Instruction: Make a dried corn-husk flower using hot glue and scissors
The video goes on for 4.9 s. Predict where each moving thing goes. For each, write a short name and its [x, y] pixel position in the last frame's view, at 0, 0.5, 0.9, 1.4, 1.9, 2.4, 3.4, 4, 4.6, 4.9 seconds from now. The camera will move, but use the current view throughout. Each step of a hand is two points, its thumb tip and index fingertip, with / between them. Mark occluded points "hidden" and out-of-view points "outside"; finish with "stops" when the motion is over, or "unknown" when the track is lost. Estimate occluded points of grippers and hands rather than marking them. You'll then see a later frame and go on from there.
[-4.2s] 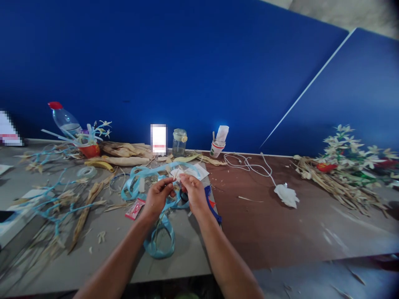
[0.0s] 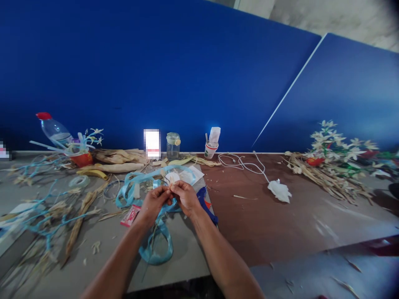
corn-husk flower on a thin wire stem: [170, 185] [169, 184] [169, 185] [169, 185] [170, 185] [170, 185] [175, 185] [175, 186] [169, 181] [163, 177]
left hand: [173, 191]/[172, 194] [169, 188]/[169, 191] [171, 189]/[170, 192] [172, 190]/[171, 193] [172, 190]/[171, 194] [172, 190]/[171, 193] [173, 191]/[172, 193] [175, 192]/[173, 192] [168, 188]/[166, 187] [164, 186]/[164, 186]
right hand: [170, 187]/[174, 189] [171, 185]/[170, 186] [171, 186]/[172, 186] [171, 187]/[170, 188] [170, 185]/[172, 190] [171, 187]/[173, 188] [178, 180]/[179, 185] [177, 182]/[179, 185] [179, 179]/[178, 178] [192, 190]/[191, 186]

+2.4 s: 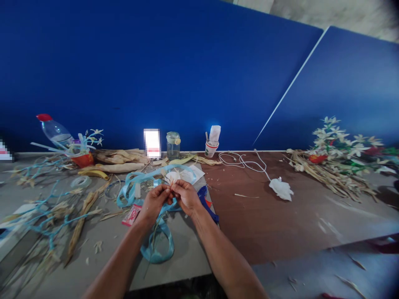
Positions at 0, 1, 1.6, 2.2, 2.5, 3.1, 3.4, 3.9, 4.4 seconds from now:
blue hot glue gun: [205, 202] [205, 202] [205, 202] [205, 202] [205, 202] [202, 201] [211, 197] [178, 202] [178, 202]
corn-husk flower on a thin wire stem: [170, 184] [175, 184] [175, 185] [169, 180] [163, 177] stops
left hand: [172, 189]/[171, 192] [173, 190]/[173, 192] [175, 191]/[174, 191] [168, 187]/[166, 186] [164, 186]/[164, 185] [165, 187]/[164, 186] stops
right hand: [171, 186]/[173, 188] [178, 180]/[179, 185] [177, 181]/[179, 185] [179, 178]/[178, 177] [192, 189]/[191, 186] [205, 211]/[205, 202] [209, 205]/[204, 201] [178, 215]/[177, 204] [177, 214]/[178, 208]

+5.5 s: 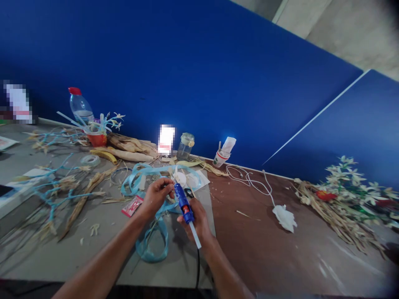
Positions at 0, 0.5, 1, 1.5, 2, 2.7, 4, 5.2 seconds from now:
blue hot glue gun: [183, 204] [183, 205] [184, 204] [190, 200] [208, 208] [205, 210] [213, 211] [213, 211]
corn-husk flower on a thin wire stem: [175, 174] [174, 175] [174, 176] [172, 177] [162, 175] [160, 174] [173, 186] [182, 188]
left hand: [175, 185]/[175, 186] [175, 185]/[174, 186] [175, 185]/[174, 186] [170, 180]/[168, 180] [162, 175]/[161, 175] [158, 174]/[158, 174] [170, 186]/[170, 185] [181, 192]/[179, 193]
right hand: [180, 215]/[184, 213] [179, 215]/[184, 214] [180, 215]/[185, 213] [188, 212]/[192, 200] [209, 216]/[210, 206] [205, 217]/[206, 208] [175, 183]/[176, 186] [189, 181]/[192, 182]

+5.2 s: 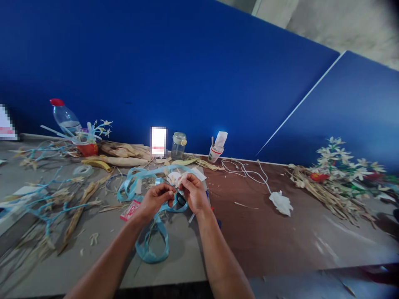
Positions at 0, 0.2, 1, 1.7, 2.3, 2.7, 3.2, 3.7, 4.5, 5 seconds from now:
corn-husk flower on a thin wire stem: [176, 188] [176, 188] [176, 188] [176, 187] [176, 185] [175, 184] [173, 183] [173, 184] [171, 183] [163, 170]
left hand: [176, 192]/[174, 193] [176, 192]/[174, 193] [176, 192]/[174, 193] [175, 191]/[174, 192] [175, 191]/[176, 187] [174, 188]/[173, 186] [173, 187]/[171, 187] [174, 188]/[171, 193] [172, 186]/[169, 191] [162, 181]/[163, 183]
right hand: [182, 180]/[185, 181] [182, 180]/[185, 180] [181, 181]/[183, 182] [180, 181]/[183, 181] [179, 182]/[181, 182] [177, 183]/[180, 182] [174, 185]/[177, 185] [174, 183]/[178, 188] [174, 184]/[173, 183] [191, 205]/[188, 203]

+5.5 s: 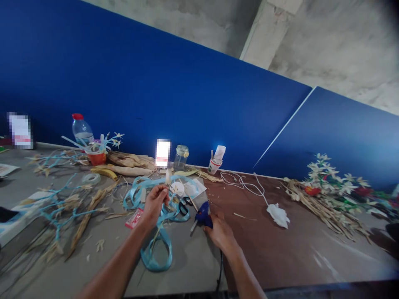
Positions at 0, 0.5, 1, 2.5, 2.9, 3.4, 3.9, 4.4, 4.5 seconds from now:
blue hot glue gun: [203, 216] [199, 202] [183, 199] [182, 200] [182, 200] [188, 198] [195, 198] [205, 214] [204, 213]
right hand: [206, 228]/[206, 220] [195, 218]/[192, 205] [180, 212]/[181, 207] [178, 213]/[180, 210] [178, 214]/[179, 209] [184, 212]/[183, 204] [195, 209]/[195, 203] [209, 221]/[210, 212] [209, 214]/[210, 207]

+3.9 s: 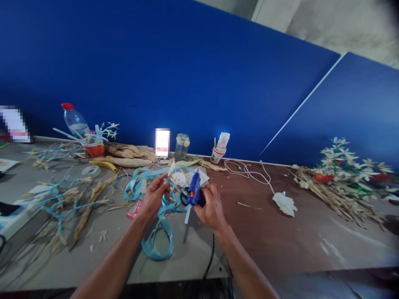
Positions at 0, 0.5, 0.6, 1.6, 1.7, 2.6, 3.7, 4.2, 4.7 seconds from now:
blue hot glue gun: [195, 191] [205, 206] [205, 206] [213, 206] stops
corn-husk flower on a thin wire stem: [171, 171] [171, 171] [172, 171] [177, 183] [177, 184] [175, 184] [175, 183] [175, 176] [172, 173]
left hand: [169, 181]/[169, 175] [169, 181]/[171, 177] [169, 182]/[171, 177] [176, 188]/[177, 188] [176, 189]/[177, 190] [178, 186]/[176, 189] [177, 188]/[177, 192] [174, 184]/[173, 186] [170, 182]/[170, 183]
right hand: [196, 200]/[196, 194] [211, 211]/[212, 202] [211, 205]/[212, 197] [178, 184]/[179, 187] [178, 184]/[180, 188] [176, 182]/[180, 186] [177, 185]/[180, 190] [195, 177]/[198, 175] [205, 175]/[202, 186]

